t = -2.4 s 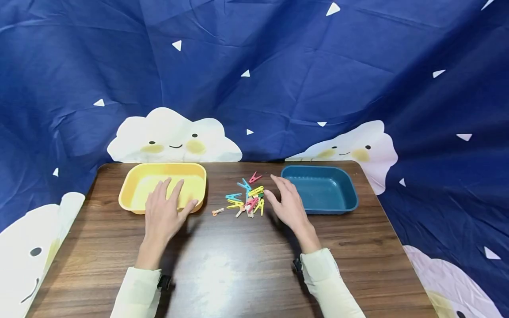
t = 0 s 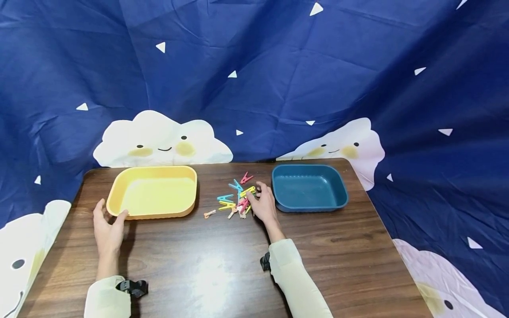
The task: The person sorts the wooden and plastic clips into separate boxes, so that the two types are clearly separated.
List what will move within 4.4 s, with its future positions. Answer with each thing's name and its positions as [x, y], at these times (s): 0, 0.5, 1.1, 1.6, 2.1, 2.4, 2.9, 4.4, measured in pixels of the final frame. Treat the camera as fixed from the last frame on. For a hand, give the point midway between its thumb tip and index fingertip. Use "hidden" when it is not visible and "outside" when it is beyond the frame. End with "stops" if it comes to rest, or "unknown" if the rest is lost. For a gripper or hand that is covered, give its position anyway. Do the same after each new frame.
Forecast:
yellow plastic clothespin: [247, 191] [247, 191] [245, 190] [245, 190] [244, 189] [242, 188] [239, 187] [213, 192]
right hand: [258, 187] [257, 188] [257, 186] [256, 186] [255, 184] [253, 183] [250, 181] [225, 187]

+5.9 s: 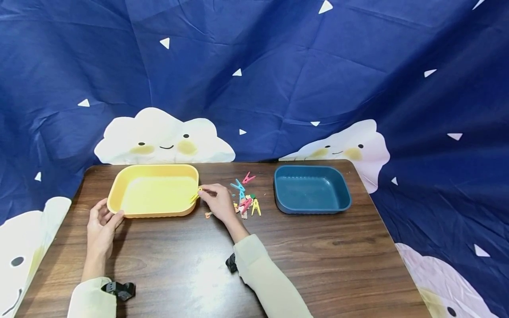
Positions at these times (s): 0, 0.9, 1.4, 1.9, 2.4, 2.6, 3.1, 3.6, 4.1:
right hand: [205, 189] [198, 190] [197, 191] [199, 190] [207, 188] [210, 186] [222, 182] [230, 179] [240, 176]

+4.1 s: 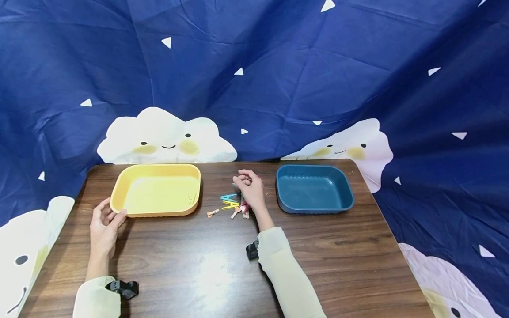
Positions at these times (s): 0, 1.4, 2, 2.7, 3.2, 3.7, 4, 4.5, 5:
right hand: [242, 175] [254, 175] [254, 174] [253, 177] [254, 177] [254, 177] [254, 176] [254, 175] [250, 171]

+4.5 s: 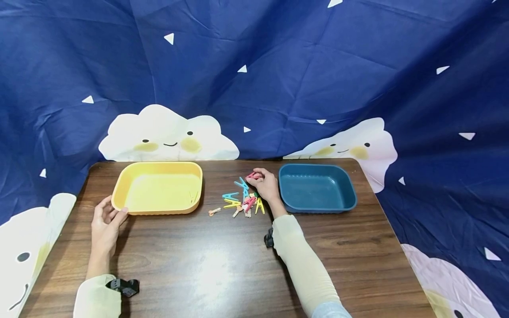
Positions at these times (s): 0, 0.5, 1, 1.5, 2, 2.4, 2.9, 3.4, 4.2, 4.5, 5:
red plastic clothespin: [253, 176] [249, 172] [242, 171] [235, 170] [229, 171] [222, 173] [214, 175] [205, 178] [194, 187] stops
right hand: [256, 174] [253, 170] [246, 169] [239, 168] [232, 169] [225, 171] [217, 174] [208, 176] [197, 185] stops

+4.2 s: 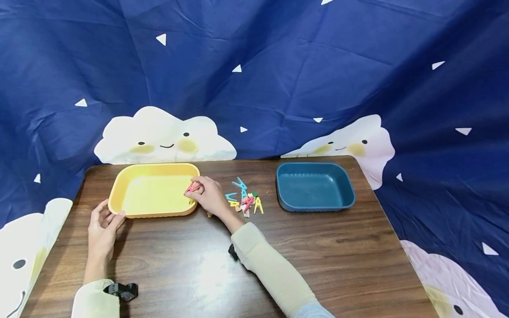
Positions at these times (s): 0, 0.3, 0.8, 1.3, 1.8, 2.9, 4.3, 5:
right hand: [194, 186] [192, 189] [192, 190] [196, 189] [202, 187] [224, 181] [244, 185] [248, 180]

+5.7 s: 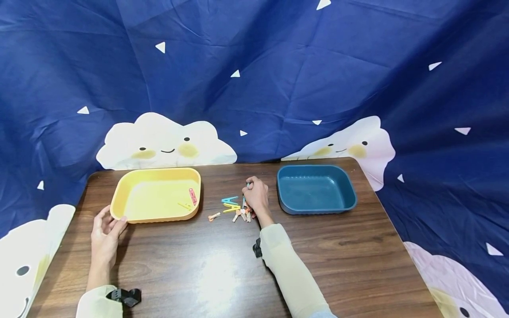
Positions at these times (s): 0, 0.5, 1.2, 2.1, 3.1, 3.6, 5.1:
blue plastic clothespin: [249, 185] [247, 185] [240, 184] [232, 185] [215, 187] [203, 189] [186, 194]
right hand: [252, 184] [251, 184] [245, 183] [236, 184] [217, 186] [206, 187] [190, 193]

